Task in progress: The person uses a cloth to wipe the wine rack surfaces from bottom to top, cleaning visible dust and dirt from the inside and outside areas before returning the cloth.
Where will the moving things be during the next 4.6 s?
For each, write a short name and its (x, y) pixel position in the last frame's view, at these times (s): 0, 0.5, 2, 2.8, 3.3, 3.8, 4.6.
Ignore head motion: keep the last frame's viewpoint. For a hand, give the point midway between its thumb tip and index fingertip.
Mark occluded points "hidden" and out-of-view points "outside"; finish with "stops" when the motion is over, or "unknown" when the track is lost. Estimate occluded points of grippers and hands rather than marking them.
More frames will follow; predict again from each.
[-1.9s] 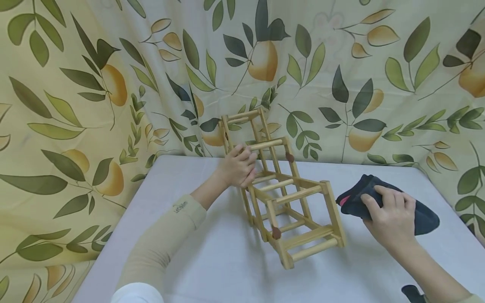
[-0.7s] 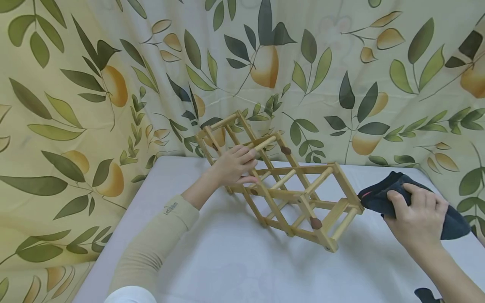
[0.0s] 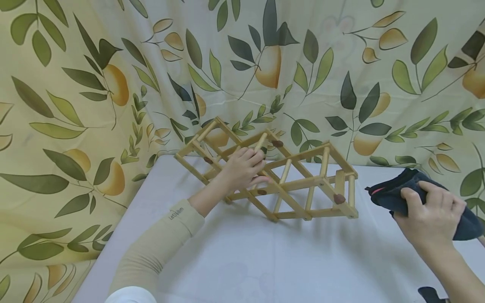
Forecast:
wooden lattice wine rack: (267, 175) (261, 171) stops
dark navy cloth: (424, 203) (421, 204) (350, 180) (366, 193) (352, 184) (352, 183) (342, 186)
right hand: (411, 195) (407, 198) (347, 177) (357, 187) (347, 180) (350, 180) (338, 185)

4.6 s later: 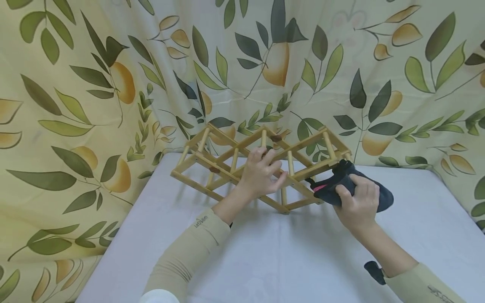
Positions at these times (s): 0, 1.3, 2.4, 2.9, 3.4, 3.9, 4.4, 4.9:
wooden lattice wine rack: (264, 170) (264, 170) (290, 177) stops
dark navy cloth: (352, 188) (367, 199) (391, 176) (367, 148) (340, 149) (331, 153) (321, 154) (321, 153)
left hand: (289, 170) (290, 171) (317, 181) (252, 155) (238, 159) (238, 161) stops
right hand: (347, 186) (364, 196) (387, 172) (352, 145) (323, 147) (314, 151) (305, 154) (304, 152)

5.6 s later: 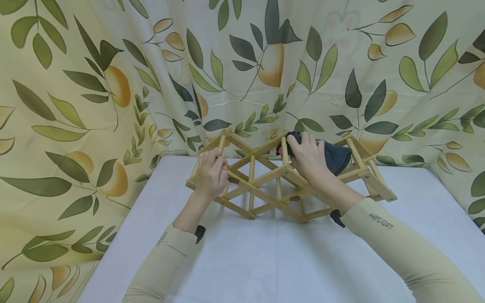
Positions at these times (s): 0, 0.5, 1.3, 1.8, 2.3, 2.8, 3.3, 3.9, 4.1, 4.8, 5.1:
dark navy cloth: (318, 153) (325, 157) (325, 157) (325, 156) (327, 154) (340, 139) (358, 177) (343, 221) (335, 220) (317, 209) (315, 209)
right hand: (299, 148) (300, 151) (304, 152) (304, 152) (308, 146) (318, 131) (327, 170) (320, 222) (312, 222) (297, 210) (297, 210)

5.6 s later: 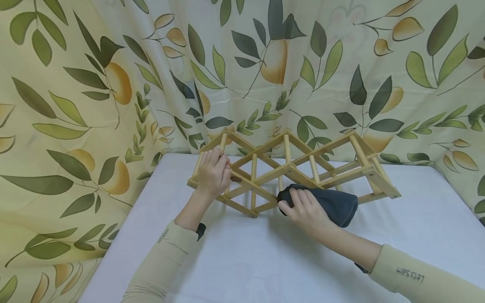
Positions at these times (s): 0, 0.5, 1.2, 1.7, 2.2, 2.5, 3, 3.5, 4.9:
wooden lattice wine rack: (289, 173) (289, 174) (289, 174) (289, 174) (290, 174) (289, 174) (309, 177) (325, 176) (323, 174)
dark navy cloth: (318, 205) (314, 212) (324, 209) (315, 212) (315, 212) (325, 216) (336, 219) (336, 215) (292, 191)
left hand: (235, 163) (235, 164) (236, 164) (235, 164) (235, 164) (236, 164) (257, 165) (273, 164) (271, 167)
right hand: (298, 200) (296, 208) (303, 206) (297, 208) (297, 207) (303, 211) (313, 216) (312, 212) (277, 185)

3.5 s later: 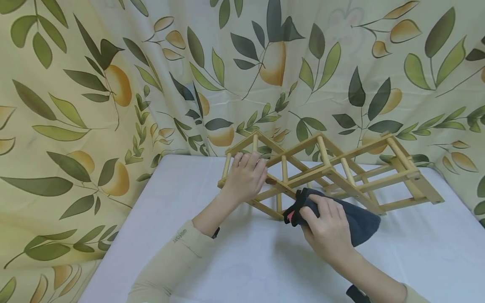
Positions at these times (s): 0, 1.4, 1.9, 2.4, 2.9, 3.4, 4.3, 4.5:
dark navy cloth: (334, 216) (291, 192) (305, 203) (300, 202) (292, 197) (289, 197) (316, 202) (338, 204)
right hand: (311, 213) (276, 186) (284, 197) (279, 201) (272, 197) (270, 197) (296, 202) (316, 202)

